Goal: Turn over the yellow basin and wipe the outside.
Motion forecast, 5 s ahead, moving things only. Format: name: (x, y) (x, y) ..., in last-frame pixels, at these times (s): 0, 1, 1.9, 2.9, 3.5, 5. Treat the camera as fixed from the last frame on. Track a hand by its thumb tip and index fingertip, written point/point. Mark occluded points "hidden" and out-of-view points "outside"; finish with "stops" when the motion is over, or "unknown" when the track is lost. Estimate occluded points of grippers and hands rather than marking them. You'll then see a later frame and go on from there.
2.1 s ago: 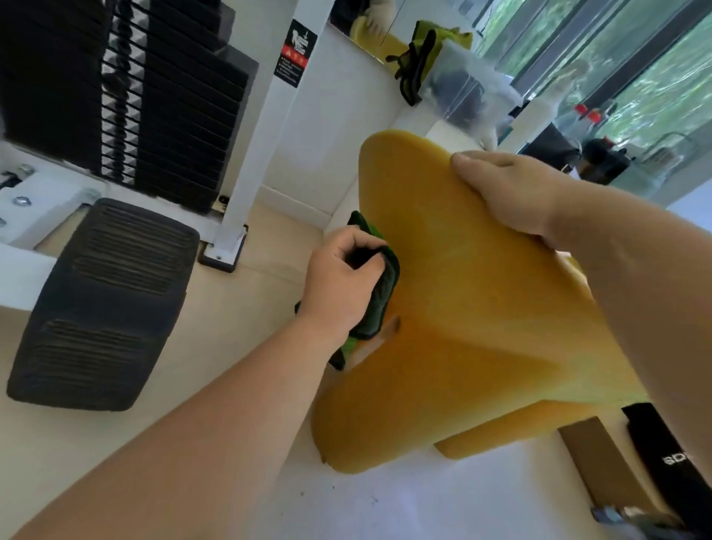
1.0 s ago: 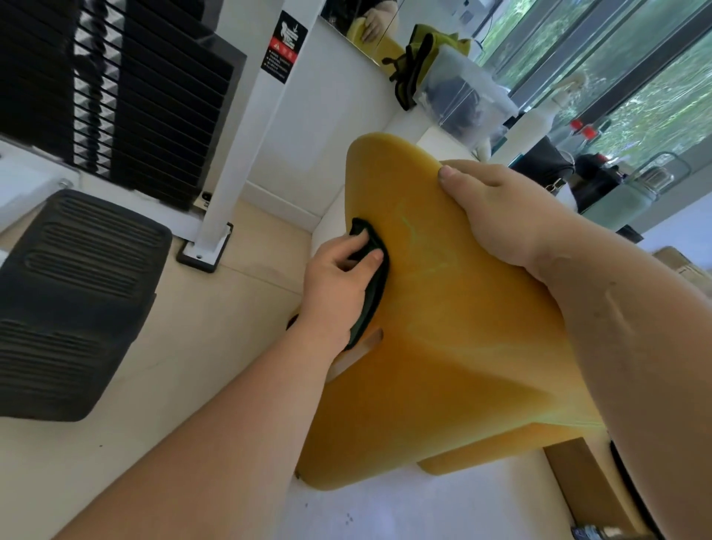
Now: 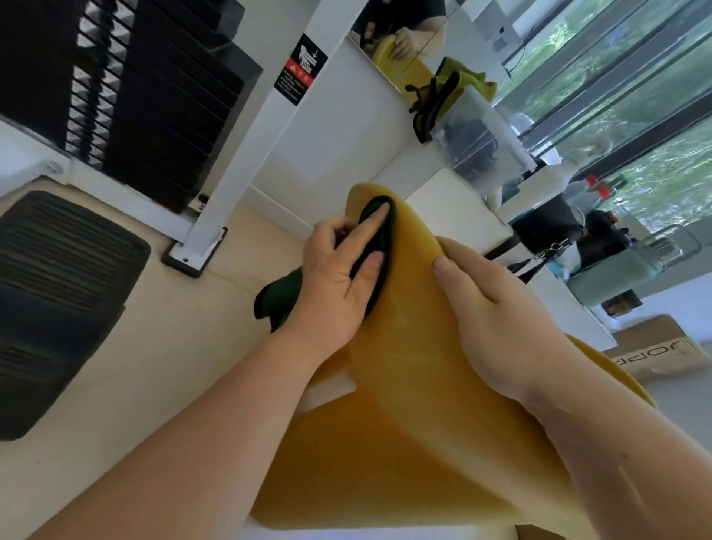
yellow plastic chair (basin): (412, 384) (404, 359) (383, 338) (399, 345) (396, 357) (492, 490)
green cleaning cloth: (323, 273) (348, 343) (322, 247) (333, 322) (340, 361) (394, 425)
left hand: (376, 250)/(381, 201) (380, 298)/(358, 257) (354, 181)/(355, 176) (367, 266)/(349, 231) (354, 309)/(340, 279) (433, 388)/(394, 336)
right hand: (435, 251)/(416, 261) (431, 255)/(400, 237) (427, 239)/(404, 224) (430, 240)/(405, 220) (433, 238)/(414, 221) (540, 394)/(502, 370)

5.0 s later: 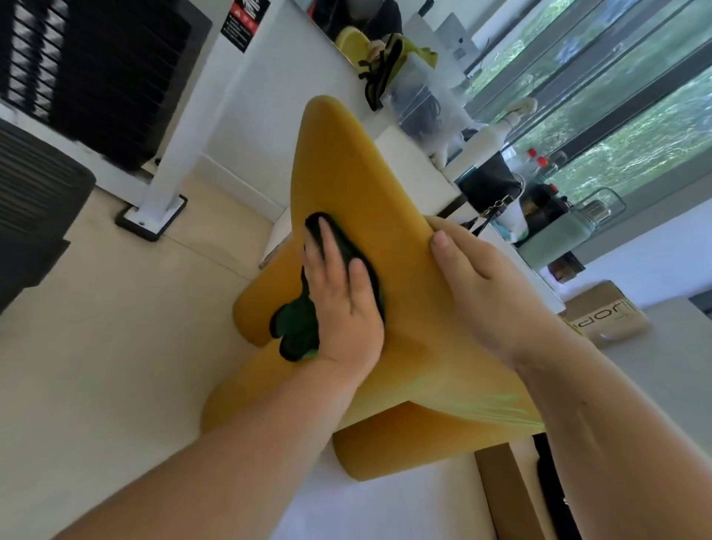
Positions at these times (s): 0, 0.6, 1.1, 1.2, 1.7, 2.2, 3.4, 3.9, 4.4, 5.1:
yellow plastic chair (basin): (400, 323) (399, 324) (398, 319) (397, 317) (402, 324) (422, 327) (433, 337) (460, 357) (455, 353) (462, 354)
green cleaning cloth: (323, 295) (313, 288) (295, 238) (284, 273) (314, 248) (325, 315) (336, 241) (400, 284) (382, 345) (361, 353)
left hand: (355, 255)/(321, 216) (325, 247)/(301, 216) (335, 204)/(319, 161) (311, 232)/(294, 202) (358, 198)/(335, 150) (388, 287)/(349, 243) (392, 217)/(361, 162) (491, 303)/(470, 222) (446, 359)/(430, 301) (417, 390)/(437, 360)
right hand: (435, 229)/(405, 216) (437, 229)/(407, 216) (439, 230)/(410, 215) (438, 230)/(409, 218) (438, 233)/(409, 218) (440, 233)/(413, 215) (517, 308)/(503, 359) (520, 306)/(491, 346) (522, 308)/(479, 322) (519, 312)/(495, 343)

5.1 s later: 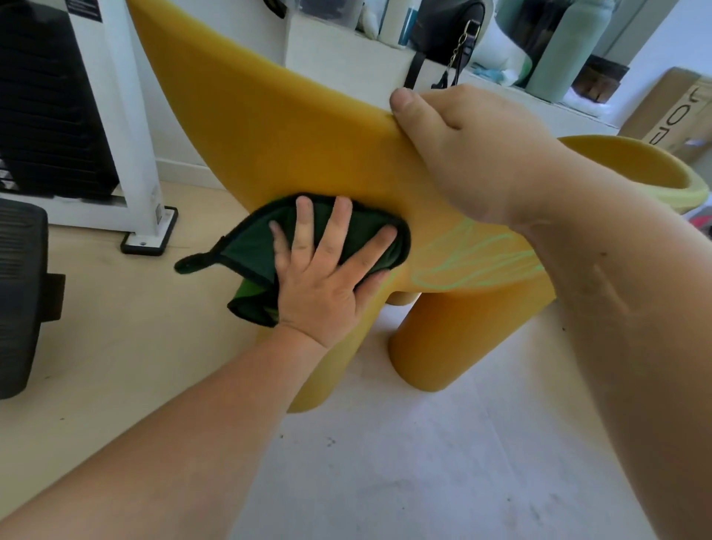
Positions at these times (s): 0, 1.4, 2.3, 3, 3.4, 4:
yellow plastic chair (basin): (417, 206) (428, 236) (460, 242) (482, 251) (491, 258) (524, 260)
green cleaning cloth: (300, 251) (340, 311) (361, 292) (392, 356) (426, 323) (477, 289)
left hand: (387, 267)/(384, 222) (256, 285)/(322, 249) (340, 173)/(402, 109) (431, 181)/(472, 162) (458, 199)/(509, 174) (520, 177)/(465, 185)
right hand: (394, 92)/(401, 155) (305, 300)/(353, 295) (315, 248)/(356, 242) (374, 303)/(416, 297) (366, 270)/(424, 233) (417, 224)/(482, 186)

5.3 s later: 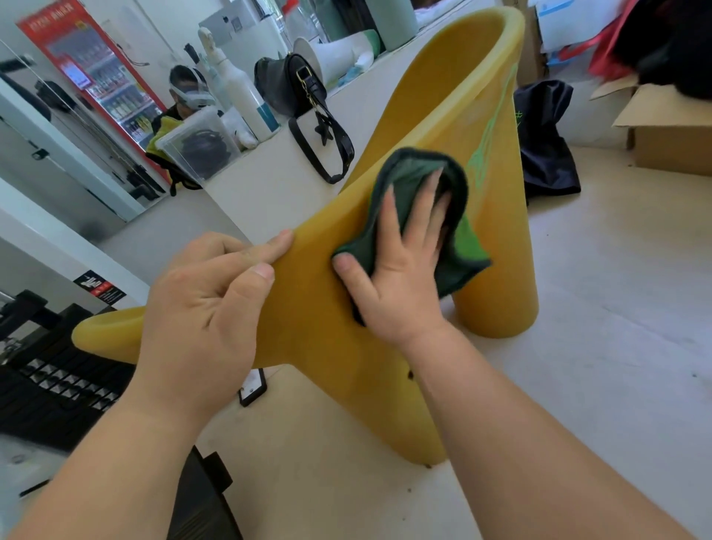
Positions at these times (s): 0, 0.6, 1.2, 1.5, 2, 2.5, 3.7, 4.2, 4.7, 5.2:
yellow plastic chair (basin): (367, 217) (363, 223) (395, 233) (397, 242) (392, 239) (380, 244) (319, 305) (307, 306) (303, 302) (300, 307)
green cleaning cloth: (417, 234) (409, 257) (425, 340) (438, 395) (442, 405) (443, 406) (401, 398) (383, 430) (345, 428) (345, 435)
left hand: (255, 256)/(291, 230) (250, 257)/(291, 235) (301, 255)/(295, 215) (314, 275)/(310, 217) (308, 284)/(301, 215) (298, 313)/(287, 233) (233, 408)/(197, 354) (215, 409)/(196, 355) (212, 412)/(196, 356) (211, 415)/(198, 359)
right hand: (337, 244)/(383, 174) (360, 243)/(397, 190) (397, 306)/(413, 279) (421, 368)/(434, 356) (442, 386)/(442, 376) (428, 382)/(434, 369) (376, 438)/(358, 400) (413, 450)/(369, 435) (361, 419)/(363, 408) (380, 456)/(333, 415)

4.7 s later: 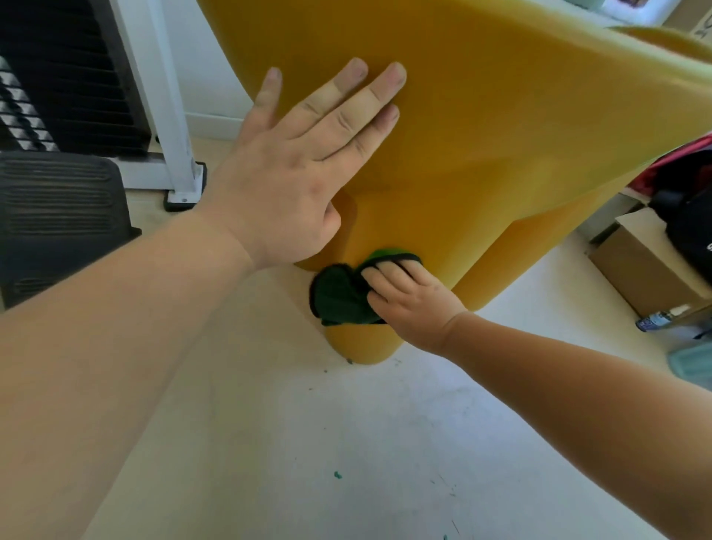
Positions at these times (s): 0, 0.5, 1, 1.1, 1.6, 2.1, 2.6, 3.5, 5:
yellow plastic chair (basin): (445, 150) (438, 152) (457, 144) (464, 142) (654, 150) (671, 169) (700, 168) (674, 148) (692, 157)
green cleaning cloth: (358, 292) (361, 297) (381, 268) (381, 276) (470, 237) (579, 206) (537, 221) (677, 192) (576, 223)
left hand: (335, 177)/(394, 100) (339, 179)/(392, 104) (334, 184)/(385, 106) (345, 174)/(383, 102) (576, 145)/(627, 42) outside outside/(708, 89) outside/(669, 84) outside
right hand: (390, 293)/(383, 285) (384, 332)/(360, 274) (385, 297)/(376, 238) (380, 299)/(370, 246) (476, 217)/(461, 202) (616, 176)/(626, 198) (607, 203)/(560, 218) outside (602, 187)/(611, 192)

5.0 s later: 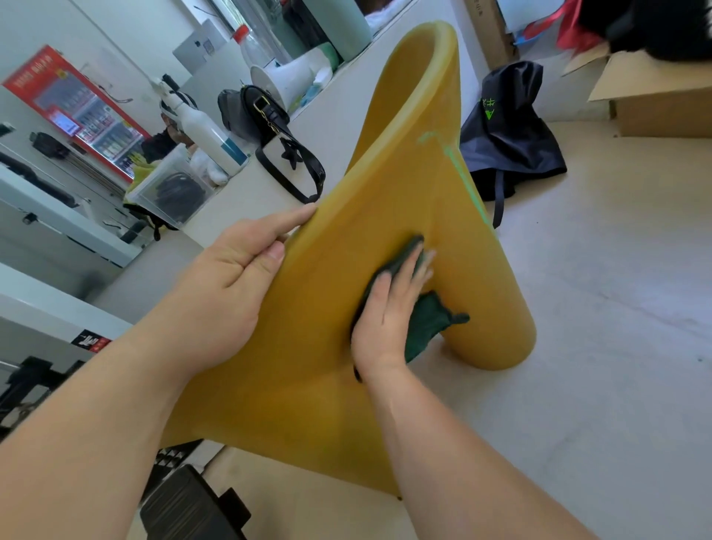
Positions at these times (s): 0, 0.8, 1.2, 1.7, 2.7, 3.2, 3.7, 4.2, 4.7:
yellow plastic chair (basin): (345, 284) (357, 278) (359, 278) (357, 291) (323, 315) (300, 330) (323, 323) (325, 317) (328, 320)
green cleaning cloth: (406, 306) (417, 313) (468, 277) (455, 250) (351, 331) (379, 357) (428, 319) (413, 320) (427, 306)
left hand: (276, 238)/(319, 204) (275, 244)/(316, 206) (277, 244)/(316, 204) (320, 229)/(324, 184) (235, 331)/(240, 305) (287, 214)/(308, 191) (294, 225)/(312, 199) (293, 225)/(309, 200) (302, 232)/(320, 190)
right hand: (387, 273)/(419, 244) (396, 291)/(423, 270) (414, 251)/(440, 234) (384, 217)/(426, 180) (259, 361)/(292, 284) (273, 354)/(327, 293) (365, 282)/(397, 235) (331, 306)/(376, 246) (352, 282)/(388, 223)

